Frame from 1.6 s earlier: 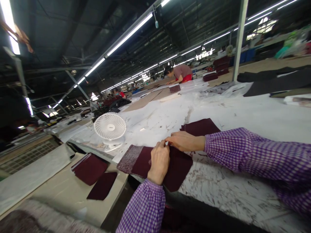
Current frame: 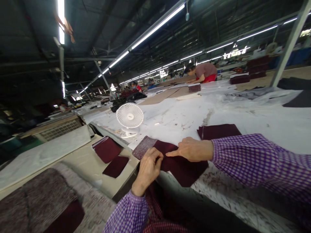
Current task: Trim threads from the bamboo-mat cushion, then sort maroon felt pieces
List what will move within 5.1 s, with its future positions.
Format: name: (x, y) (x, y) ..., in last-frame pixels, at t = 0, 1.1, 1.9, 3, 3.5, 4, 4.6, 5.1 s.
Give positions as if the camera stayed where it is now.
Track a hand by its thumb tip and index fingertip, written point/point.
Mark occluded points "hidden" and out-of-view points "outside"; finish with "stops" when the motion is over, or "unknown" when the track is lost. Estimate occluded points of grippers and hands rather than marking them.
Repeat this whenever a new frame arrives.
maroon felt piece: (185, 168) (188, 165) (224, 130) stops
maroon felt piece: (152, 148) (152, 148) (155, 150) (164, 150) (145, 146) (111, 146) (168, 151) (188, 171)
maroon felt piece: hidden hidden hidden hidden (161, 154) (159, 145) stops
left hand: (161, 156)/(164, 159) (170, 172)/(162, 164) (155, 161)/(157, 162) (172, 152)/(167, 153) (137, 146)/(139, 146) (112, 144)/(111, 149) (163, 156)/(165, 162) (179, 154)/(175, 152)
right hand: (182, 152)/(167, 154) (183, 148)/(181, 146) (176, 141)/(168, 139) (173, 146)/(168, 150) (168, 152)/(171, 151) (169, 146)/(167, 145) (181, 130)/(185, 143) (187, 154)/(175, 141)

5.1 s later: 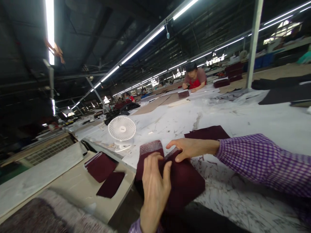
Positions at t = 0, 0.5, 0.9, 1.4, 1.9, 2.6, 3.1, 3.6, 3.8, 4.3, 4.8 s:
maroon felt piece: (181, 179) (181, 174) (182, 175) (182, 176) (183, 175) (178, 176) (177, 178) (177, 177) (178, 175) (178, 176) (188, 163)
left hand: (170, 162)/(167, 161) (171, 155)/(176, 154) (172, 156)/(178, 156) (173, 156)/(179, 154) (173, 156)/(179, 154) (162, 162)/(166, 162) (159, 164)/(161, 166) (154, 166)/(158, 158) (158, 173)/(161, 166) (157, 179)/(157, 165) (140, 161)/(142, 159)
right hand: (178, 161)/(167, 149) (182, 149)/(177, 148) (183, 149)/(182, 151) (180, 151)/(181, 151) (183, 153)/(179, 155) (186, 156)/(176, 160) (176, 159)/(163, 162) (176, 159)/(163, 161) (185, 154)/(179, 158) (178, 153)/(177, 153) unknown

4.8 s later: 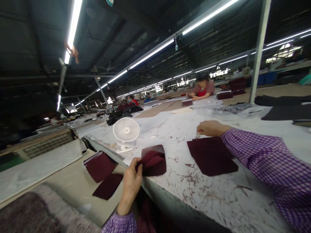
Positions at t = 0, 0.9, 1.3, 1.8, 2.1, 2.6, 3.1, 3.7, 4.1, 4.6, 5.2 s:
maroon felt piece: (192, 170) (212, 147) stops
maroon felt piece: (153, 159) (153, 157) (106, 159) (180, 175) (183, 179) (182, 177) (182, 180) (183, 173) stops
left hand: (142, 164)/(144, 161) (141, 151)/(142, 150) (104, 151)/(103, 153) (175, 171)/(174, 173) (175, 160)/(174, 157) (175, 160)/(174, 163) (163, 152)/(171, 160) (174, 161)/(178, 162) stops

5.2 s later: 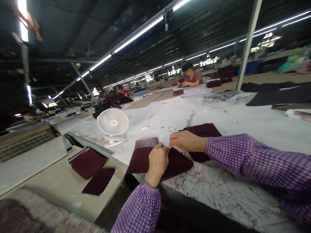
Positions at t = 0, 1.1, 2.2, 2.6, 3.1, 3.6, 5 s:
maroon felt piece: (176, 163) (168, 160) (175, 161) (176, 161) (175, 161) (176, 167) (161, 172)
left hand: (167, 150)/(171, 153) (167, 150)/(168, 149) (167, 150)/(169, 146) (167, 150)/(169, 147) (168, 150)/(172, 151) (169, 151)/(171, 152) (153, 161)/(155, 161)
right hand: (174, 144)/(171, 148) (170, 144)/(170, 145) (174, 143)/(172, 144) (172, 145)/(172, 146) (174, 146)/(175, 147) (174, 150)/(168, 151) (172, 154)/(159, 158)

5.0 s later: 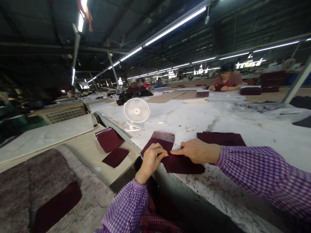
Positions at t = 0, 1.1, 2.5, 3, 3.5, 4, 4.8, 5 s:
maroon felt piece: (182, 162) (178, 164) (226, 143) stops
maroon felt piece: (160, 142) (160, 142) (171, 152) (172, 153) (173, 155) (173, 154) (115, 146) (130, 149)
left hand: (168, 153)/(170, 154) (161, 152)/(163, 155) (167, 147)/(166, 154) (164, 140)/(170, 153) (185, 174)/(179, 160) (174, 156)/(171, 158) (117, 142)/(117, 142) (129, 143)/(129, 146)
right hand: (188, 153)/(173, 153) (178, 156)/(164, 155) (188, 137)/(186, 141) (174, 137)/(174, 141) (178, 136)/(177, 140) (180, 156)/(177, 153) (177, 155)/(177, 153) (178, 152)/(177, 152)

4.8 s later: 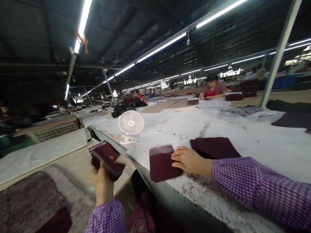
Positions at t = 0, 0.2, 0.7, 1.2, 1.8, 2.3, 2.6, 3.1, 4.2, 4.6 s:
maroon felt piece: (109, 161) (125, 162) (170, 160) (182, 178) (182, 179) (182, 179) (182, 179) (183, 178) (178, 178) (178, 178)
left hand: (111, 156)/(111, 156) (123, 155)/(123, 159) (168, 168)/(173, 160) (175, 157)/(178, 155) (177, 157)/(183, 157) (177, 157)/(183, 157) (178, 157)/(183, 159) (177, 157)/(182, 159) (168, 162)/(169, 161) (163, 161)/(164, 161)
right hand: (172, 164)/(172, 162) (173, 160)/(172, 161) (169, 150)/(163, 160) (183, 161)/(176, 152) (187, 153)/(183, 154) (186, 154)/(186, 156) (184, 157)/(185, 157) (185, 157)/(181, 159) (187, 161)/(175, 161) (182, 161)/(167, 162)

